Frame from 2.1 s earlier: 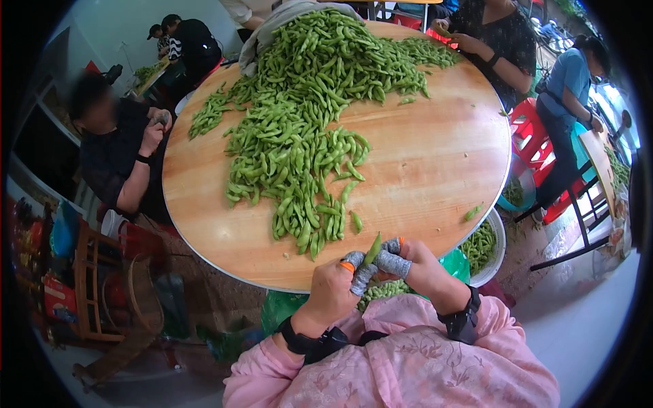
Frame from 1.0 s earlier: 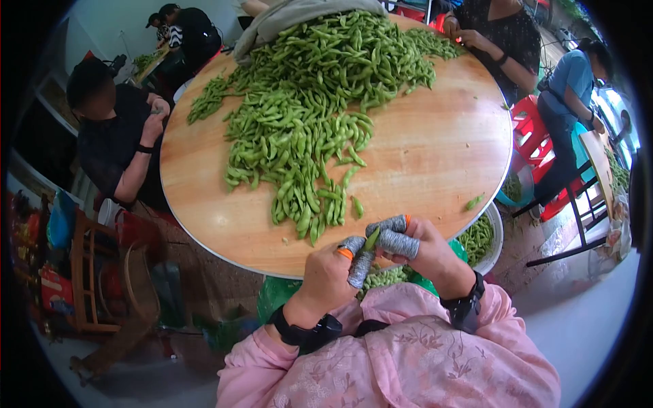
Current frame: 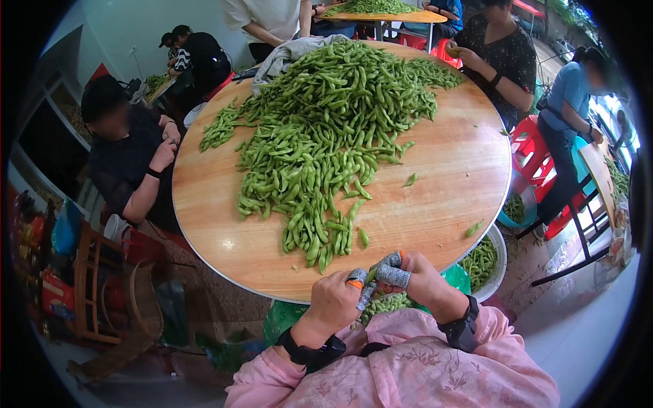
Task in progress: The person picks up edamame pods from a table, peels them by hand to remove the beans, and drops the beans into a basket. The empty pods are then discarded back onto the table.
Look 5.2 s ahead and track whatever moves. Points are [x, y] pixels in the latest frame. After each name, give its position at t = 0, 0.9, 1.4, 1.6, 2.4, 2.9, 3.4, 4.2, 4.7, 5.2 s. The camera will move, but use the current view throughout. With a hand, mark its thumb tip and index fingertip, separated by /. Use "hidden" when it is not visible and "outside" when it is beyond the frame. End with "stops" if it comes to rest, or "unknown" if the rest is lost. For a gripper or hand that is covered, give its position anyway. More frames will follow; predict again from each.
green edamame pod: [371, 274] [371, 271] [371, 271] [372, 269] [369, 268] [459, 251] hidden hidden hidden hidden
short green edamame pod: [362, 238] [362, 238] [362, 238] [362, 238] [362, 238] [362, 238] [381, 252] [381, 266] [378, 272] [375, 286]
left hand: [367, 287]/[361, 275] [361, 284]/[357, 276] [367, 277]/[371, 279] [369, 276]/[372, 277] [361, 274]/[364, 267] [363, 266]/[357, 256] [372, 261]/[366, 256] [368, 280]/[367, 273] [372, 289]/[372, 280] [370, 294]/[373, 286]
right hand: [379, 271]/[378, 279] [379, 266]/[376, 278] [377, 265]/[376, 272] [380, 266]/[378, 272] [384, 259]/[383, 264] [472, 239]/[470, 237] [417, 254]/[407, 248] [391, 267]/[383, 273] [387, 271]/[380, 276] [385, 293]/[382, 291]

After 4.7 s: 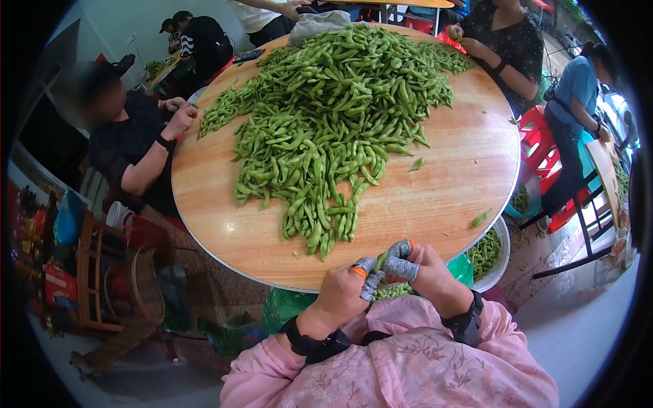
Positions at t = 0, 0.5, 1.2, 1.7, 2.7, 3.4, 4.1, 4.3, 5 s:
short green edamame pod: [381, 261] [378, 275] hidden hidden hidden hidden hidden hidden hidden
green edamame pod: hidden hidden hidden hidden [382, 253] [381, 264] [380, 261] [384, 258] [367, 266]
left hand: [374, 278]/[375, 269] [373, 283]/[376, 275] [355, 224]/[347, 224] [351, 226]/[347, 227] [376, 271]/[366, 264] [377, 281]/[370, 274] [364, 265]/[368, 271] [374, 268]/[375, 269] [374, 265]/[377, 269]
right hand: [390, 261]/[383, 265] [387, 283]/[384, 280] [464, 248]/[463, 239] [403, 254]/[399, 240] [398, 251]/[389, 257] [397, 254]/[392, 257] [393, 267]/[385, 259] [393, 261]/[386, 258] [384, 274]/[383, 268]

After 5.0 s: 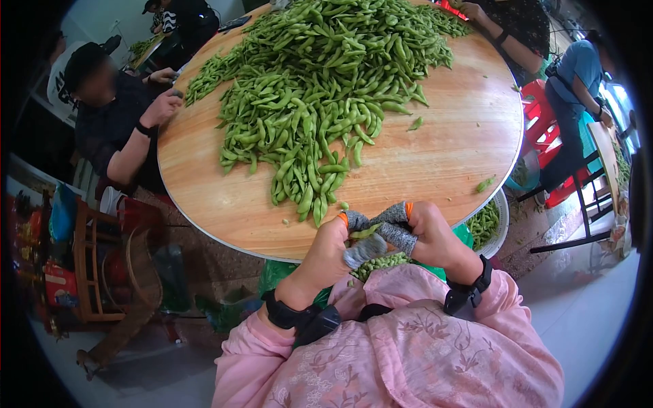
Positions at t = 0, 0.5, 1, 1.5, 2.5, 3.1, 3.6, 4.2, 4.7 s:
green edamame pod: hidden hidden hidden hidden [384, 224] [382, 221] [377, 220] [377, 235] hidden
left hand: [373, 231]/[375, 236] [367, 239]/[373, 239] [358, 245]/[365, 235] [337, 171]/[331, 163] [375, 240]/[381, 247] [366, 242]/[362, 230] [371, 234]/[368, 231] [370, 247]/[375, 239] [344, 173]/[335, 170]
right hand: [384, 241]/[382, 235] [381, 236]/[379, 240] [514, 207]/[514, 194] [459, 209]/[458, 199] [397, 223]/[387, 217] [396, 216]/[391, 232] [389, 224]/[386, 229] [388, 239]/[385, 243] [517, 202]/[517, 190]

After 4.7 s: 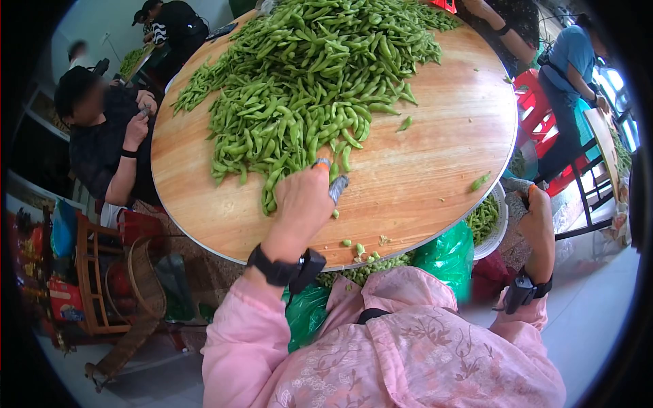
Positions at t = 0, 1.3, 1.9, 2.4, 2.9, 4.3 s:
long green edamame pod: hidden [373, 222] [373, 223] [367, 233] [368, 229] [457, 219]
left hand: [331, 180]/[322, 178] [362, 246]/[358, 233] [368, 246]/[362, 235] [354, 233]/[361, 239] [360, 246]/[366, 246] [344, 225]/[340, 217]
right hand: [513, 199]/[512, 186] [395, 223]/[385, 230] [385, 221]/[383, 232] [381, 235]/[381, 241] [378, 238]/[376, 242] [468, 225]/[467, 220]

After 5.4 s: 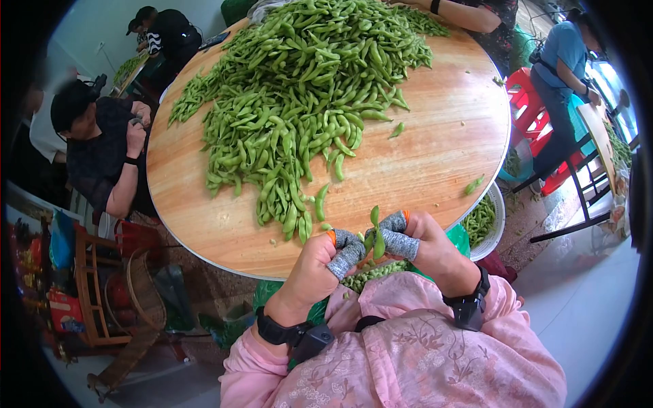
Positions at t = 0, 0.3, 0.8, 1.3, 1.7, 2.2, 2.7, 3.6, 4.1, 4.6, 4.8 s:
joined green edamame pods: [375, 235] [379, 228] [378, 231] [369, 233] [372, 230] [371, 240] [378, 244] [391, 236] hidden hidden hidden
curved green edamame pod: [320, 201] [320, 201] [320, 201] [320, 201] [320, 201] [320, 201] [320, 201] [320, 201] [321, 196] [361, 221] [366, 228]
left hand: [362, 249]/[362, 254] [367, 253]/[357, 242] [350, 246]/[355, 251] [355, 247]/[355, 246] [352, 242]/[358, 248] [355, 251]/[361, 249] [348, 245]/[357, 255] [369, 253]/[370, 235] [323, 208]/[307, 203] [354, 239]/[349, 229] [355, 240]/[357, 235]
right hand: [380, 235]/[377, 247] [382, 227]/[378, 237] [383, 236]/[377, 241] [368, 244]/[362, 245] [369, 245]/[366, 247] [371, 258]/[367, 258] [400, 251]/[395, 242] [387, 245]/[383, 246] [519, 197]/[523, 192] [390, 222]/[375, 216] [387, 220]/[372, 213]

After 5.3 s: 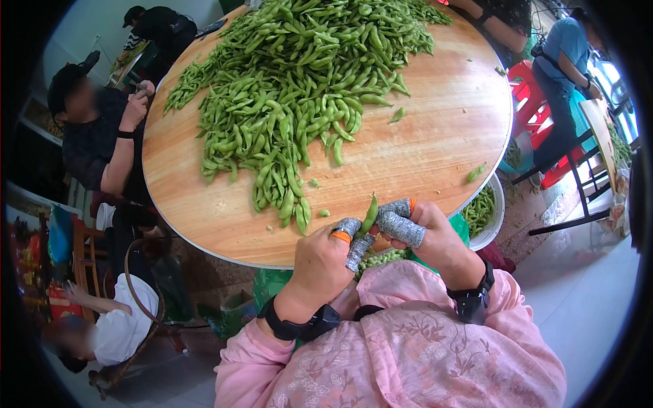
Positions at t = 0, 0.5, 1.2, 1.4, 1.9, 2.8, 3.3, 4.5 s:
curved green edamame pod: [369, 215] [369, 218] [363, 217] [362, 221] [362, 225] [357, 235] [364, 275] hidden
left hand: [362, 242]/[357, 229] [360, 243]/[357, 230] [356, 235]/[355, 234] [345, 233]/[353, 238] [353, 239]/[355, 237] [346, 245]/[351, 236] [366, 270]/[367, 256] [324, 217]/[320, 201]
right hand: [384, 222]/[375, 230] [378, 220]/[376, 235] [370, 226]/[368, 232] [373, 230]/[371, 234] [373, 236]/[370, 236] [369, 239]/[370, 244] [375, 268]/[373, 266] [487, 204]/[487, 201]

